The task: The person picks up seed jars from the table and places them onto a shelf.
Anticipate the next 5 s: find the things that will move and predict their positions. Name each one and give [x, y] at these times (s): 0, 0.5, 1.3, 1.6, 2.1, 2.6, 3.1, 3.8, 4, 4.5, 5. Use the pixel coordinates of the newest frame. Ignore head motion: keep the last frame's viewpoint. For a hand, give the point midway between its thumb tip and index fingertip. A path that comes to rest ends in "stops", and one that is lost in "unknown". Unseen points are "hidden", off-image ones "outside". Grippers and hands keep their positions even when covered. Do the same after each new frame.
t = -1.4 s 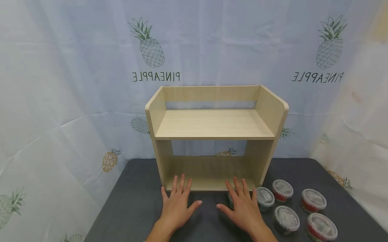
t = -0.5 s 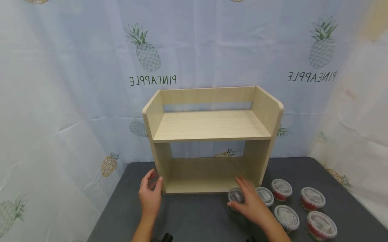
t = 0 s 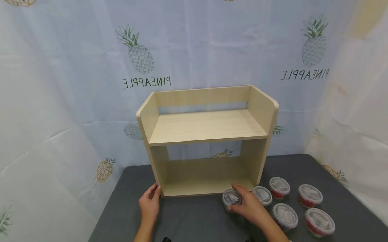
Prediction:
seed jar with green label: [232, 200] [227, 199] [227, 198] [227, 198] [226, 198] [226, 198] [224, 199] [225, 196] stops

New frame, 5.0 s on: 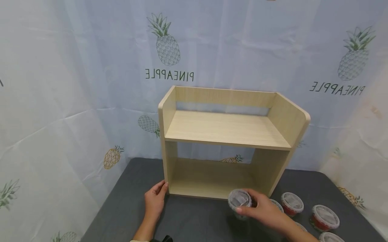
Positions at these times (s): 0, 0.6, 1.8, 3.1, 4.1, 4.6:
seed jar with green label: [239, 202] [254, 185] [272, 138] [265, 118] stops
right hand: [239, 201] [254, 182] [275, 132] [269, 108] [272, 108] [277, 110]

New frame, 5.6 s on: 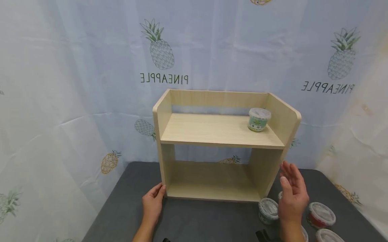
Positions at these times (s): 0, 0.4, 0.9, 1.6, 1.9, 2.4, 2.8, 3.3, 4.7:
seed jar with green label: [269, 211] [269, 211] [269, 211] [269, 211] [267, 209] [264, 207] [250, 205] [240, 202] [235, 205]
right hand: [290, 171] [290, 178] [276, 185] [264, 193] [261, 202] [260, 208] [247, 204] [236, 198] [234, 207]

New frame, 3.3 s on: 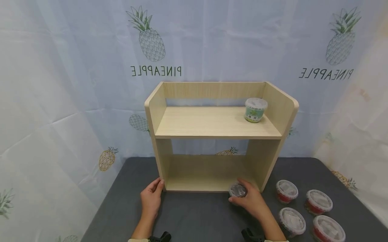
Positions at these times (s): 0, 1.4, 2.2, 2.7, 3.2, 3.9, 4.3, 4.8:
seed jar with green label: [238, 194] [233, 198] [226, 201] [223, 195] [220, 185] [217, 144] [219, 123] [213, 116]
right hand: [235, 190] [232, 199] [228, 201] [225, 195] [221, 182] [220, 143] [220, 120] [214, 109]

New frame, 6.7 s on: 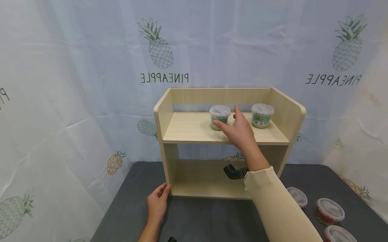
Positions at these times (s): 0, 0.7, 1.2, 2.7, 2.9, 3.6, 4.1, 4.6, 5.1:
seed jar with black label: [302, 230] [302, 230] [302, 230] [302, 230] [298, 229] [293, 230] [284, 228] [274, 225] [273, 224]
right hand: [226, 112] [234, 133] [254, 166] [289, 218] [287, 221] [283, 222] [283, 224] [274, 222] [275, 226]

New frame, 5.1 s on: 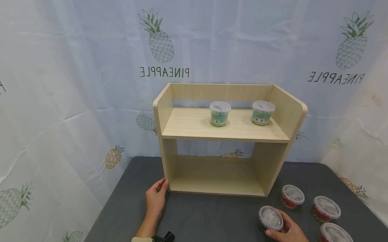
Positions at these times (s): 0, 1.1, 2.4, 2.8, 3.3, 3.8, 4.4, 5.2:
seed jar with black label: [270, 220] [269, 219] [271, 218] [273, 218] [273, 218] [270, 215] [252, 192] [228, 161]
right hand: [272, 222] [273, 223] [276, 220] [275, 219] [278, 220] [271, 214] [257, 191] [233, 161]

